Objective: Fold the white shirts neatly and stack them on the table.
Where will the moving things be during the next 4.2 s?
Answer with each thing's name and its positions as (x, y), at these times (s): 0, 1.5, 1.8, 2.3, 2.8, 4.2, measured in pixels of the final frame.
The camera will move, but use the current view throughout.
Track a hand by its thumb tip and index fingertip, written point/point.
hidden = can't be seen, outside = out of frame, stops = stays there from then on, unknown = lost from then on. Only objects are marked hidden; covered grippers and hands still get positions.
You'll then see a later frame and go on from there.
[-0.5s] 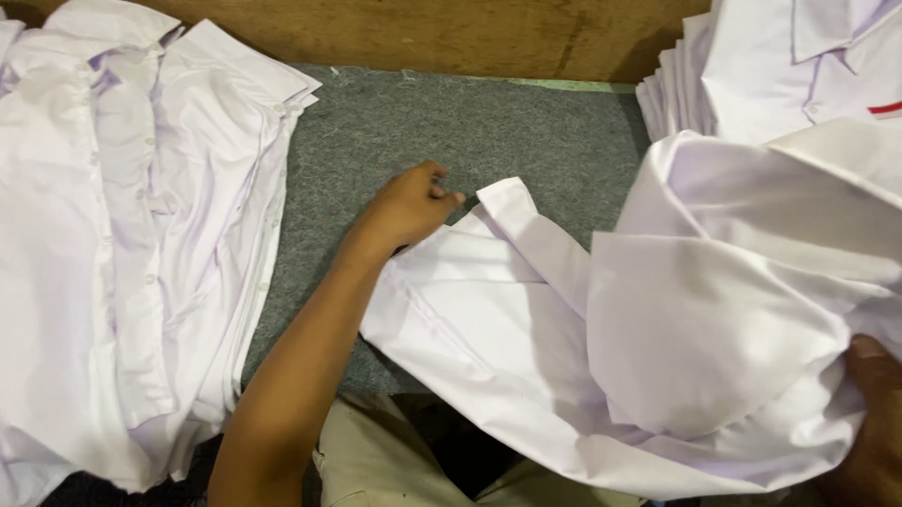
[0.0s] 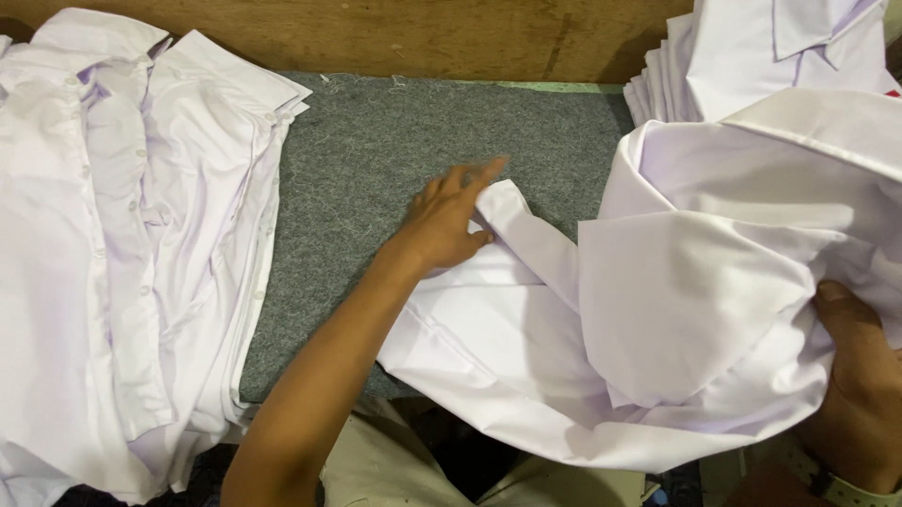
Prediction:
white short-sleeved shirt: (641, 303) (449, 217) (447, 212) (447, 215) (446, 222) (418, 275)
left hand: (487, 238)/(498, 166) (282, 235)/(273, 203) (226, 231)/(243, 199) (243, 214)/(241, 208) (251, 277)/(229, 230) outside/(271, 482)

